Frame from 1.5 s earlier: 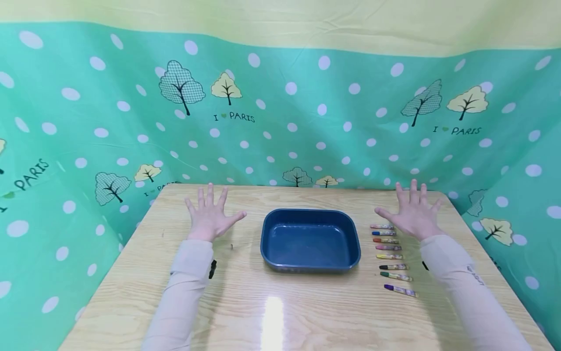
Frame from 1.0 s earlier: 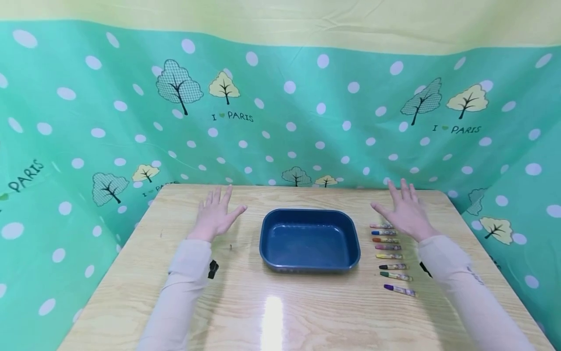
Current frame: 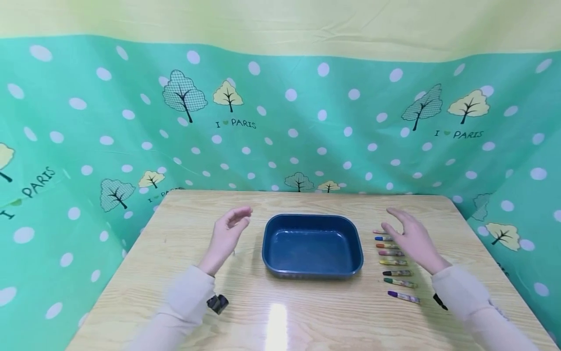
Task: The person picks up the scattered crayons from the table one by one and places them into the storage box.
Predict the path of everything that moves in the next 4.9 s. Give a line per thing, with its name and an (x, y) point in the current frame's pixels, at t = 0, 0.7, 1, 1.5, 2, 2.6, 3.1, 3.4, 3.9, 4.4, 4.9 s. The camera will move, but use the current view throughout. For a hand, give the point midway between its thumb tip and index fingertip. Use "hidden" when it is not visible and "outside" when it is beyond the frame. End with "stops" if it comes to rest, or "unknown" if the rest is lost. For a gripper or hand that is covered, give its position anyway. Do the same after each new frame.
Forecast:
pale peach crayon: (382, 232) (382, 232) (382, 232) (382, 232) (382, 232) (382, 232) (383, 230) (382, 230) (379, 226) (375, 220) (350, 217)
left hand: (245, 214) (265, 227) (267, 231) stops
right hand: (384, 217) (380, 231) (379, 236) (384, 229) (387, 222) (385, 224) (382, 229) (382, 232) (379, 225) (372, 220) (352, 217)

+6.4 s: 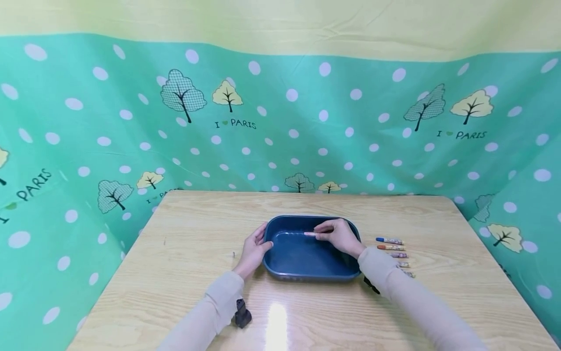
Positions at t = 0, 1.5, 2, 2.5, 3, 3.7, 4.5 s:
pale peach crayon: (316, 234) (317, 247) stops
blue crayon: (389, 241) (389, 241) (389, 241) (389, 241) (389, 241) (386, 237) (384, 230)
right hand: (312, 236) (318, 226) (354, 219) (378, 226) (387, 233) (388, 238) (387, 231)

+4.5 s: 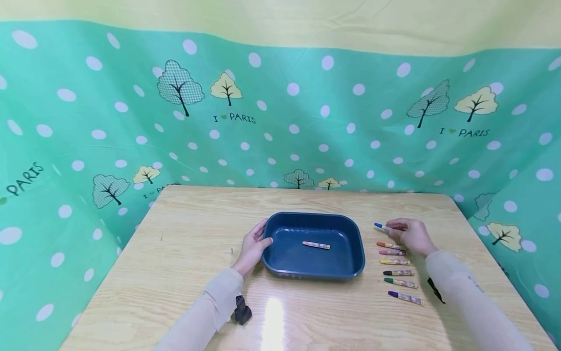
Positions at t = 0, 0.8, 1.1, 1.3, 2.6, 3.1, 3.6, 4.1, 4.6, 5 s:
blue crayon: (385, 228) (361, 216) (342, 219) (336, 222) (314, 233) stops
right hand: (387, 230) (363, 218) (345, 221) (337, 224) (313, 234) (312, 235) (312, 230) (318, 226) (354, 223) (383, 228)

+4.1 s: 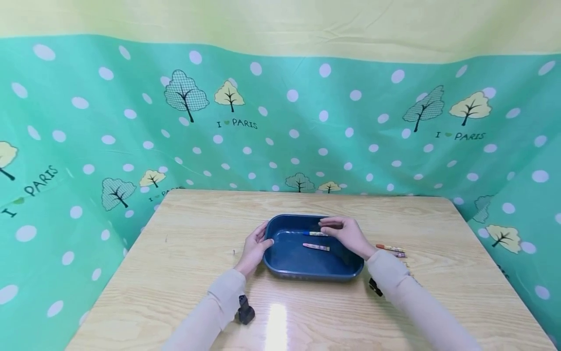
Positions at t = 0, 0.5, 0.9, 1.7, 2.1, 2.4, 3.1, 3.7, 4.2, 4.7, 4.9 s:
orange crayon: (389, 248) (389, 248) (389, 248) (388, 247) (388, 246) (386, 240) (361, 216) (327, 226) (318, 227) (318, 235) (317, 235)
right hand: (318, 227) (352, 223) (381, 230) (388, 244) (388, 247) (386, 240) (361, 216) (325, 226) (315, 228) (313, 236) (313, 237)

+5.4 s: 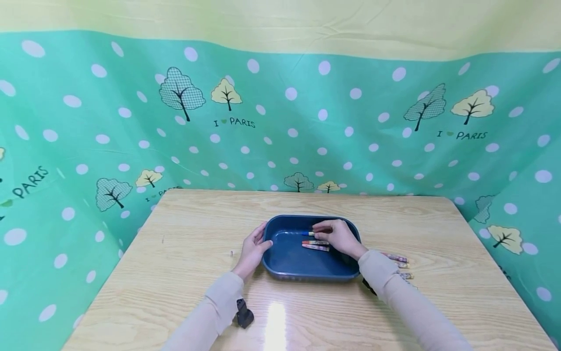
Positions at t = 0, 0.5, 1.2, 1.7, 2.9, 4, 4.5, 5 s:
pink crayon: (395, 257) (395, 257) (395, 257) (395, 257) (391, 257) (387, 244) (363, 227) (333, 226)
right hand: (311, 233) (312, 230) (332, 222) (368, 227) (390, 252) (386, 244) (361, 227) (331, 225)

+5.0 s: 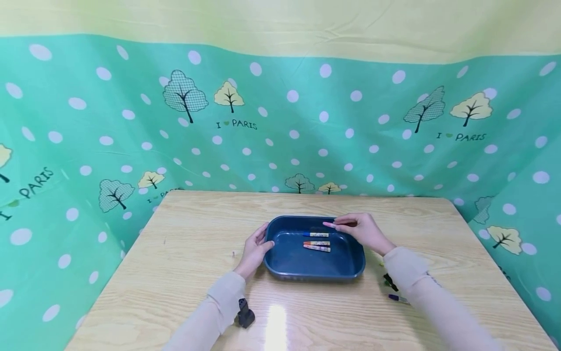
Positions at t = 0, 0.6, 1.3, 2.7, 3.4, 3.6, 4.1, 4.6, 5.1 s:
pink crayon: (335, 226) (320, 229) (317, 234) (318, 239) stops
right hand: (332, 226) (318, 229) (313, 234) (327, 227) (373, 242) (384, 250) (395, 264) (396, 267) (393, 263)

